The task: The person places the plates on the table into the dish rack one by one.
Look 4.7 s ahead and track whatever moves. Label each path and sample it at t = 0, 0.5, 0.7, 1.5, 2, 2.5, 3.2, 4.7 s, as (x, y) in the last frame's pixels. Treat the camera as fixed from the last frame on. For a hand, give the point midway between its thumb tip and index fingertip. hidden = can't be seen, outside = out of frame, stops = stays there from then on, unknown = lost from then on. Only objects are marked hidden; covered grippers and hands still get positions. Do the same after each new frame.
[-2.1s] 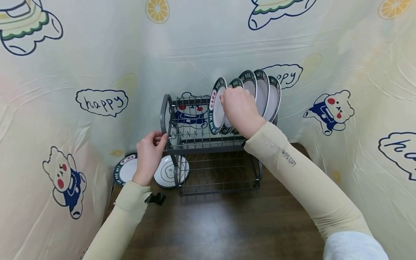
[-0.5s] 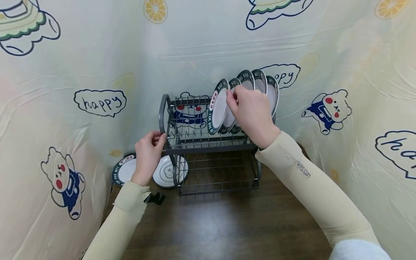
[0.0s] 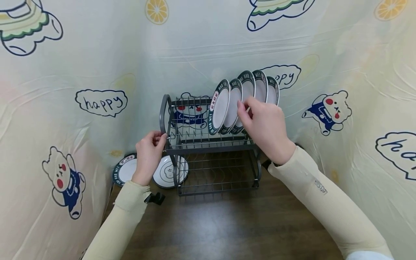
left hand: (159, 135) (159, 135) (159, 135) (159, 136) (159, 136) (158, 136) (151, 148) (141, 175)
right hand: (237, 109) (253, 118) (261, 121) (273, 131) (270, 134) (268, 135) stops

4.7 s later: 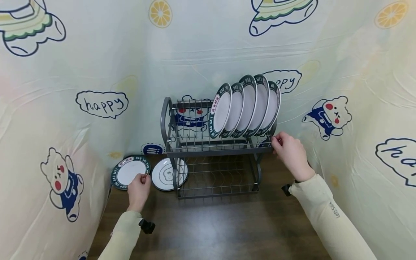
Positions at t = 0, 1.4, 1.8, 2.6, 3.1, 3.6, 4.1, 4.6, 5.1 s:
white plate with thin blue rim and Chinese characters: (170, 174) (170, 174) (170, 174) (170, 174) (170, 173) (168, 174) (167, 175) (165, 178) (159, 180)
left hand: (141, 177) (145, 188) (147, 187) (152, 187) (153, 188) (151, 188) (148, 188) (144, 189) (137, 192)

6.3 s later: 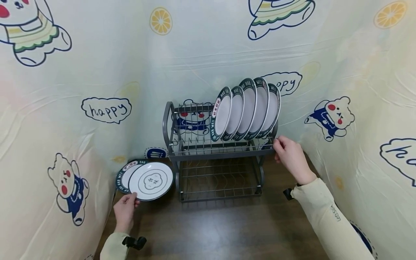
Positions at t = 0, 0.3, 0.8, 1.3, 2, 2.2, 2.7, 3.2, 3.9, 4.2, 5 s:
white plate with thin blue rim and Chinese characters: (151, 181) (149, 181) (147, 181) (144, 179) (141, 176) (139, 175) (137, 175) (135, 172) (131, 170) (132, 169) (145, 168)
left hand: (129, 195) (125, 194) (120, 195) (117, 194) (113, 190) (109, 189) (106, 188) (102, 186) (95, 184) (95, 181) (107, 177)

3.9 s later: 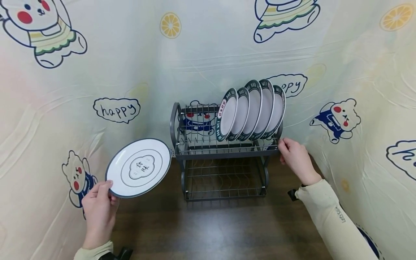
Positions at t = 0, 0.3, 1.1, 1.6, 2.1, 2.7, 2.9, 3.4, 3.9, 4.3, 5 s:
white plate with thin blue rim and Chinese characters: (140, 168) (141, 167) (153, 165) (166, 165) (176, 164) (186, 165) (189, 165) (196, 165) (204, 165) (211, 167) (215, 171)
left hand: (106, 180) (106, 178) (117, 173) (129, 171) (140, 169) (150, 166) (152, 165) (159, 164) (167, 164) (175, 166) (178, 168)
right hand: (275, 147) (275, 147) (275, 147) (275, 146) (275, 146) (276, 147) (277, 150) (272, 155) (249, 160) (241, 163) (239, 166)

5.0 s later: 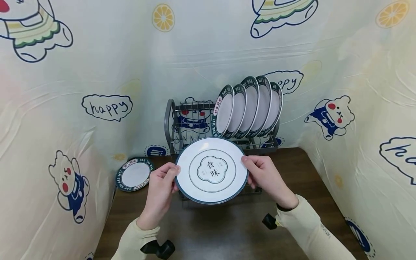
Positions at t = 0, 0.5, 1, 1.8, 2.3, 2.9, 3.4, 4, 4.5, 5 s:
white plate with thin blue rim and Chinese characters: (212, 170) (213, 169) (219, 159) (224, 126) (220, 111) (219, 107) (215, 107) (211, 108) stops
left hand: (173, 168) (173, 166) (157, 147) (162, 135) stops
right hand: (236, 165) (238, 165) (244, 158) (250, 127) (242, 110) (232, 106) (223, 104) (213, 105) (211, 105) (207, 107)

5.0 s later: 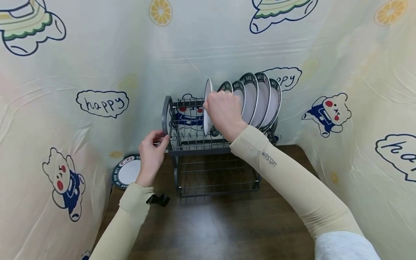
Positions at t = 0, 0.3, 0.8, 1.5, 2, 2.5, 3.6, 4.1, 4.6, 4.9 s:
right hand: (206, 104) (206, 103) (209, 102) (222, 112) (233, 123) (248, 128) (273, 136) (272, 136) stops

